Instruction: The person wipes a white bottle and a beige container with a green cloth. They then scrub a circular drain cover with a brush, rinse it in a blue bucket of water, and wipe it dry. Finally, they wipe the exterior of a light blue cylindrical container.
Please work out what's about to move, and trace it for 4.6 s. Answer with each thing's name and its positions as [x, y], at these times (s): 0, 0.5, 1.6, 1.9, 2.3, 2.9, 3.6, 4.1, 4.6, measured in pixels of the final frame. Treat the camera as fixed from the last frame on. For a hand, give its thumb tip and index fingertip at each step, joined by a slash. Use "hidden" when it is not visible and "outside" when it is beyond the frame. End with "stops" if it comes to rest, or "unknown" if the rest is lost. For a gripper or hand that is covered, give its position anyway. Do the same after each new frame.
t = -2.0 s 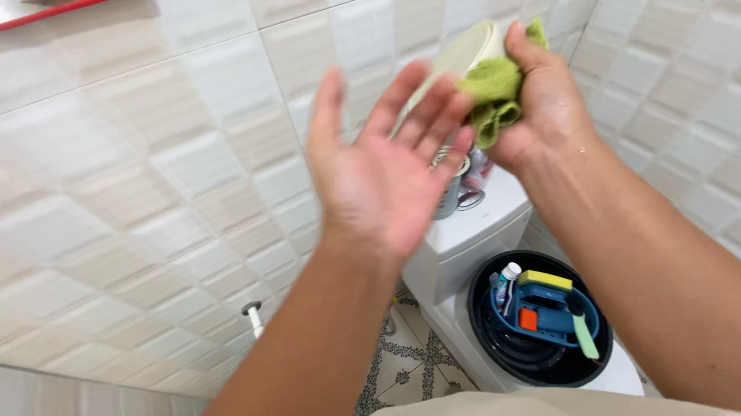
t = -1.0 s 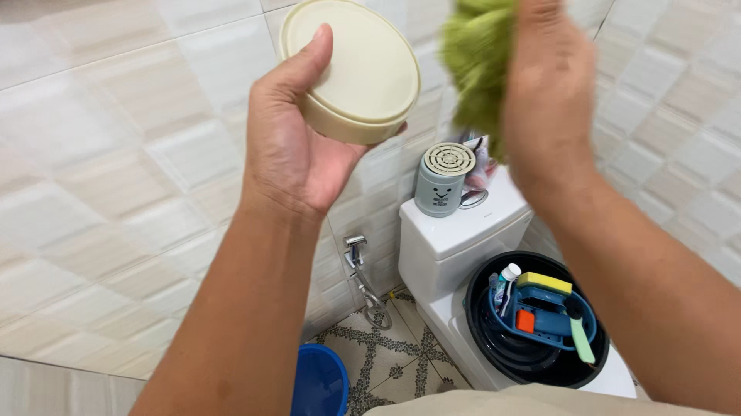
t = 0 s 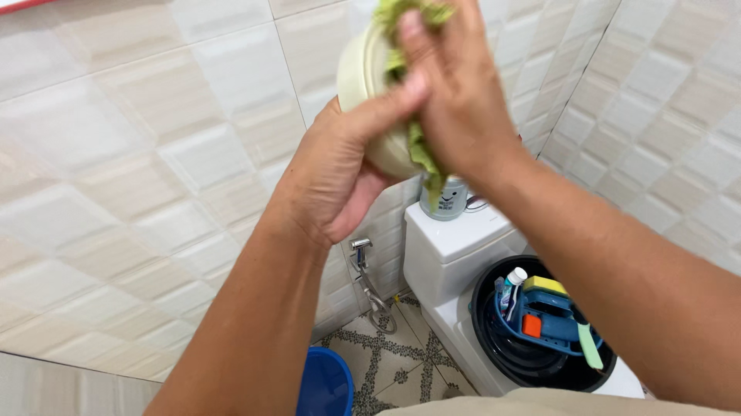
beige round shallow container: [373, 98] [420, 117] [348, 91] [360, 103] [365, 85] [375, 115] [377, 91] [377, 97] [354, 81]
green cloth: [415, 104] [475, 130] [445, 108] [448, 116] [406, 134] [415, 197] [435, 172] [427, 180] [463, 222]
left hand: [404, 90]/[423, 69] [446, 138]/[434, 100] [247, 50]/[364, 34] [277, 56]/[375, 42] [314, 17]/[390, 31] [327, 55]/[396, 62] [333, 26]/[415, 34] [316, 28]/[399, 25] [249, 44]/[359, 20]
right hand: [411, 21]/outside [447, 20]/[424, 56] [495, 5]/[459, 45] [442, 65]/[435, 30] [430, 123]/[396, 88] [403, 132]/[397, 107] [430, 79]/[402, 52] [410, 71]/[378, 44] unknown

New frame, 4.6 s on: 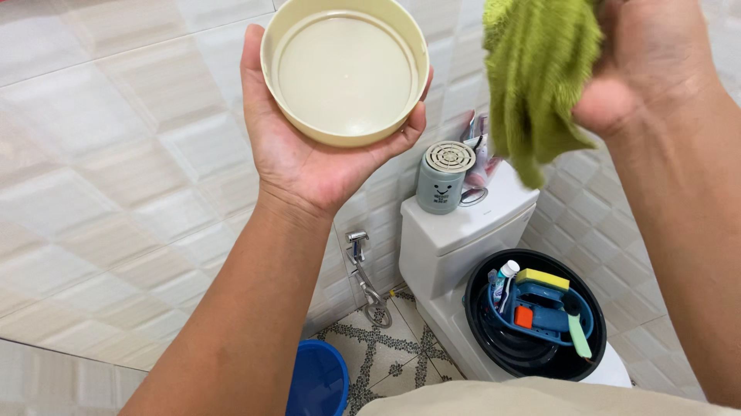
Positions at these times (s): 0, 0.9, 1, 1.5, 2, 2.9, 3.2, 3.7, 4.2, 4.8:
beige round shallow container: [345, 69] [322, 158] [325, 168] [277, 190] [390, 180] [426, 151] stops
green cloth: [457, 213] [492, 254] [510, 237] [472, 207] [488, 235] [689, 170] [635, 158] [502, 154] [338, 192] [468, 215]
cream round slotted drain cover: [449, 156] [449, 156] [449, 156] [442, 151] [472, 165] outside [666, 8] [384, 90] [357, 154] [336, 204]
left hand: [241, 34]/[351, 10] [244, 130]/[324, 115] [232, 146]/[322, 129] [200, 183]/[261, 162] [360, 164]/[374, 176] [416, 153]/[406, 158] [437, 80]/[480, 96] [314, 48]/[398, 36] [292, 115]/[347, 103] [296, 170]/[348, 180]

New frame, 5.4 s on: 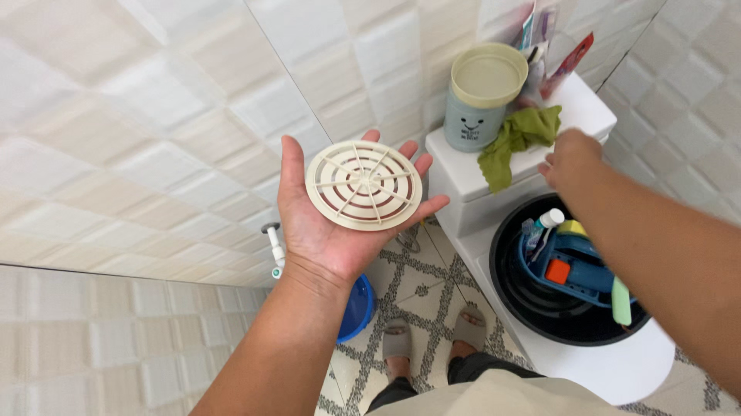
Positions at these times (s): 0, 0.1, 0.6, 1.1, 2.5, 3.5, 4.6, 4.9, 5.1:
cream round slotted drain cover: [364, 184] [369, 180] [408, 182] [340, 131] [213, 111] [173, 128] [183, 137] [187, 147] [129, 122]
mint green scrub brush: [621, 299] [619, 292] [612, 258] [536, 164] hidden hidden outside hidden hidden
left hand: [282, 144]/[378, 130] [294, 139]/[385, 126] [345, 141]/[428, 134] [256, 87]/[351, 58] [102, 116]/[168, 51] [79, 109]/[134, 46] [32, 105]/[150, 33] [60, 117]/[167, 68] [25, 114]/[119, 58]
right hand: [565, 137]/[564, 144] [565, 189]/[574, 190] [626, 268]/[654, 271] [555, 177]/[547, 162] [221, 234]/[200, 153] [223, 194]/[234, 101] [198, 108]/[226, 60] [197, 211]/[205, 124] [180, 211]/[182, 119]

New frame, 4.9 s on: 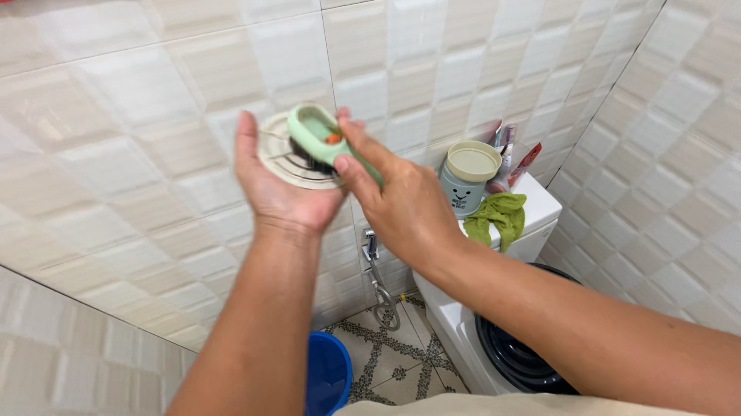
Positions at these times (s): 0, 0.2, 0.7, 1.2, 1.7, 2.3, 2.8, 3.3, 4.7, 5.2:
cream round slotted drain cover: [301, 150] [267, 129] [308, 137] [286, 146] [233, 141] [289, 131] [328, 144] [296, 112] [292, 120] [326, 133]
mint green scrub brush: [330, 142] [321, 153] [329, 119] [304, 130] [299, 155] [324, 115] [352, 119] [351, 122] [330, 126] [344, 103]
left hand: [236, 116]/[306, 100] [212, 112]/[277, 91] [248, 93]/[320, 82] [209, 108]/[286, 87] [171, 118]/[247, 93] [205, 79]/[310, 80] [258, 105]/[327, 83] [245, 82]/[325, 67] [239, 85]/[297, 73] [274, 78]/[337, 77]
right hand: [338, 170]/[342, 127] [332, 166]/[335, 120] [343, 128]/[348, 96] [316, 155]/[314, 108] [312, 170]/[310, 123] [347, 123]/[340, 108] [360, 143]/[368, 102] [368, 148]/[368, 98] [346, 150]/[349, 105] [364, 106]/[366, 85]

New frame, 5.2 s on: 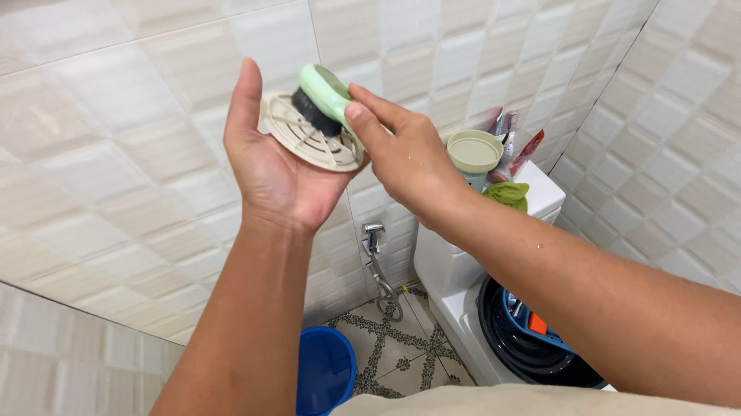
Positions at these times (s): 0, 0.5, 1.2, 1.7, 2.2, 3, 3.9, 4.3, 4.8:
cream round slotted drain cover: [313, 133] [315, 157] [305, 182] [290, 225] [272, 334] [318, 347] [310, 353] [319, 349] [330, 344]
mint green scrub brush: [330, 101] [321, 120] [314, 149] [313, 194] [295, 326] [341, 339] [311, 357] [320, 354] [319, 353]
left hand: [253, 77]/[321, 74] [241, 106]/[307, 90] [246, 150]/[300, 125] [224, 209]/[298, 178] [232, 328]/[265, 304] [333, 346]/[311, 342] [296, 341]/[314, 328] [304, 336]/[322, 328] [306, 336]/[323, 327]
right hand: [351, 103]/[353, 80] [333, 147]/[338, 103] [325, 178]/[326, 139] [321, 212]/[322, 177] [303, 336]/[294, 305] [345, 348]/[346, 335] [322, 354]/[315, 341] [330, 355]/[321, 342] [333, 350]/[327, 337]

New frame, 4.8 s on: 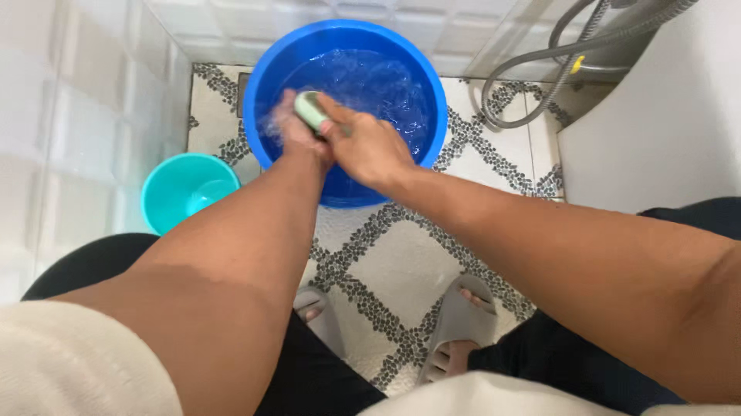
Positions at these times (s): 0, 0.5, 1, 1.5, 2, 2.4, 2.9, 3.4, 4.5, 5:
cream round slotted drain cover: [334, 122] [357, 123] [322, 88] [344, 114] [324, 116] [337, 115] [354, 115] [338, 102] [328, 129] [358, 106]
mint green scrub brush: [315, 113] [352, 80] [320, 101] [361, 91] [366, 98] [352, 95] [365, 79] [366, 93] [340, 114] [390, 91]
left hand: [298, 87]/[332, 88] [326, 88]/[364, 90] [289, 71]/[330, 69] [293, 80]/[328, 79] [281, 86]/[314, 81] [305, 82]/[338, 79] [321, 74]/[355, 73] [302, 70]/[337, 65] [299, 96]/[344, 93] [340, 88]/[352, 91]
right hand: [343, 119]/[340, 96] [349, 95]/[344, 66] [346, 114]/[340, 80] [357, 108]/[354, 77] [368, 106]/[367, 98] [359, 105]/[361, 78] [360, 103]/[360, 68] [372, 109]/[369, 81] [348, 124]/[344, 97] [365, 101]/[395, 87]

